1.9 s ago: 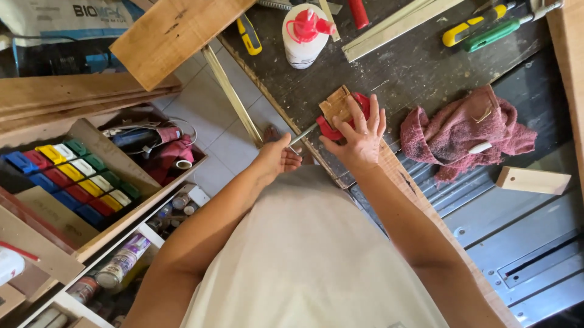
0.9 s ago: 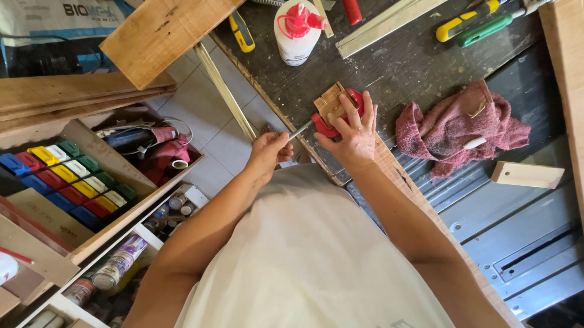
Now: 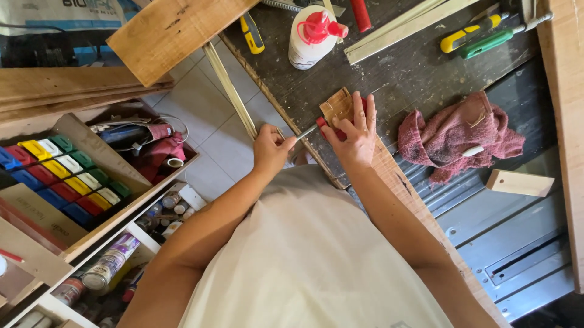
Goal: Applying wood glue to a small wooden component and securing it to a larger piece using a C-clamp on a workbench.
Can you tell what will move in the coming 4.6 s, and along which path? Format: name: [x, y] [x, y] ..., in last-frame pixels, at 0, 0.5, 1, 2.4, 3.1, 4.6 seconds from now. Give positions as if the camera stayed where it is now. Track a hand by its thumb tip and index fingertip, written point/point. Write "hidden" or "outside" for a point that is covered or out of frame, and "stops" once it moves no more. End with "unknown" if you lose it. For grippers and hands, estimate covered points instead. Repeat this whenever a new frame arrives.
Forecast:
left hand: [296, 139]/[281, 134] [301, 144]/[285, 148] [284, 132]/[302, 156] [290, 143]/[285, 137] [294, 144]/[289, 139] [287, 140]/[289, 137]

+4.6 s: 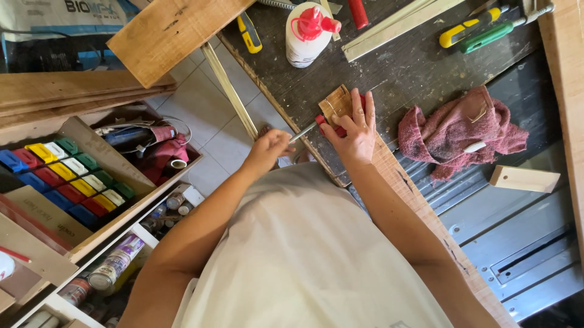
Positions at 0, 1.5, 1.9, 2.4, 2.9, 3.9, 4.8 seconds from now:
long narrow wooden plank: [425, 217] [428, 218] [427, 218] [427, 217] [427, 216] [437, 231] [439, 235]
left hand: [287, 139]/[289, 136] [292, 141]/[286, 135] [293, 143]/[285, 136] [295, 143]/[285, 139] [297, 144]/[286, 142] [288, 149]/[275, 135] [290, 157]/[279, 140]
right hand: [323, 124]/[334, 116] [323, 125]/[334, 117] [323, 124]/[334, 118] [322, 124]/[334, 118] [323, 124]/[334, 117] [352, 174]/[394, 139] [353, 179]/[387, 141]

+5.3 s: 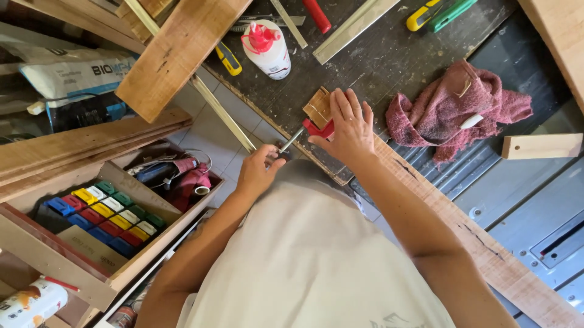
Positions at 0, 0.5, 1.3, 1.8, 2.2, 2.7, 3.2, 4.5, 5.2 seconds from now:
red C-clamp: [318, 131] [322, 133] [370, 77] [372, 74] [326, 130] stops
long narrow wooden plank: [440, 210] [443, 214] [488, 213] [489, 211] [442, 215] [437, 216] [437, 214] [440, 216] [442, 214]
left hand: [286, 161]/[276, 151] [284, 163]/[280, 154] [300, 144]/[297, 143] [297, 157]/[294, 152] [280, 164]/[280, 159] [275, 150]/[287, 158] [282, 142]/[298, 154] [292, 145]/[290, 147] [293, 145]/[287, 143]
right hand: [307, 143]/[333, 95] [336, 153]/[361, 120] [382, 113]/[390, 109] [383, 115]/[390, 113] [339, 142]/[339, 134] [329, 139]/[338, 123] [319, 143]/[335, 94] stops

